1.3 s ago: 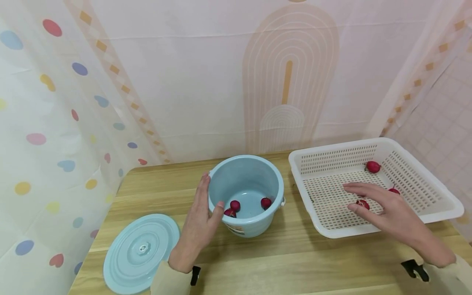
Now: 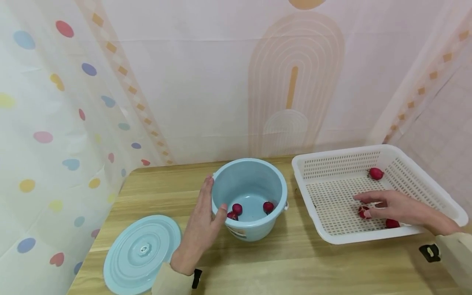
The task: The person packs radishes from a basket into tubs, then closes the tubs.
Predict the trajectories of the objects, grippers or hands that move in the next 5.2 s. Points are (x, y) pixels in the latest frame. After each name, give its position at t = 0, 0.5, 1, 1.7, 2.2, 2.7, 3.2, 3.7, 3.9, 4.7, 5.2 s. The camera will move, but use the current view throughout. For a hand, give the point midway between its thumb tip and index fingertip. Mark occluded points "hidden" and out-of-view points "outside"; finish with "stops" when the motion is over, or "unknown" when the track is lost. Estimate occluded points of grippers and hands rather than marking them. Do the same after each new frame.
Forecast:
cracked red radish: (364, 212) (364, 212) (364, 213) (364, 203) (358, 197) (350, 194) (334, 194) (312, 203) (304, 205) (268, 201) (260, 208)
right hand: (348, 205) (346, 211) (349, 215) (350, 205) (347, 198) (339, 195) (325, 196) (301, 205) (292, 206) (255, 203) (257, 203)

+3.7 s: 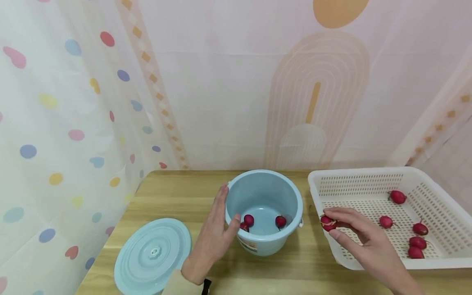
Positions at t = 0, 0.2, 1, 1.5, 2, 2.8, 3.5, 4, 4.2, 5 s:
cracked red radish: (329, 222) (319, 223) (282, 215) (273, 221) (265, 227) stops
right hand: (317, 223) (307, 224) (269, 216) (270, 216) (302, 219) (377, 206) (388, 205) (394, 199) (393, 190) (383, 187)

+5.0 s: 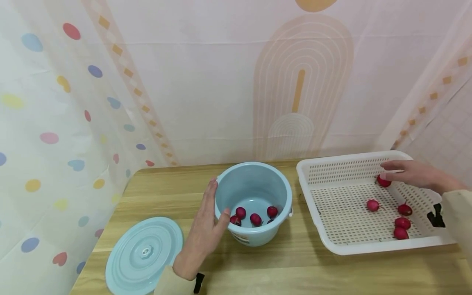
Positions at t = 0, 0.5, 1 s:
large red radish with green stem: (383, 180) (383, 178) (377, 191)
right hand: (370, 172) (368, 177) (359, 175)

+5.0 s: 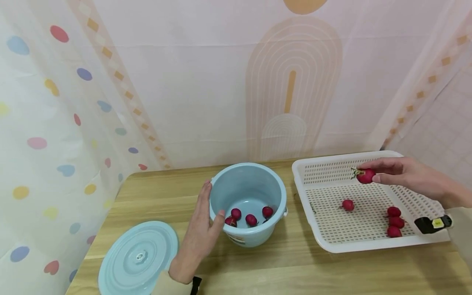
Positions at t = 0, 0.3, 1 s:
large red radish with green stem: (366, 175) (362, 176) (341, 174)
right hand: (353, 173) (351, 174) (333, 174)

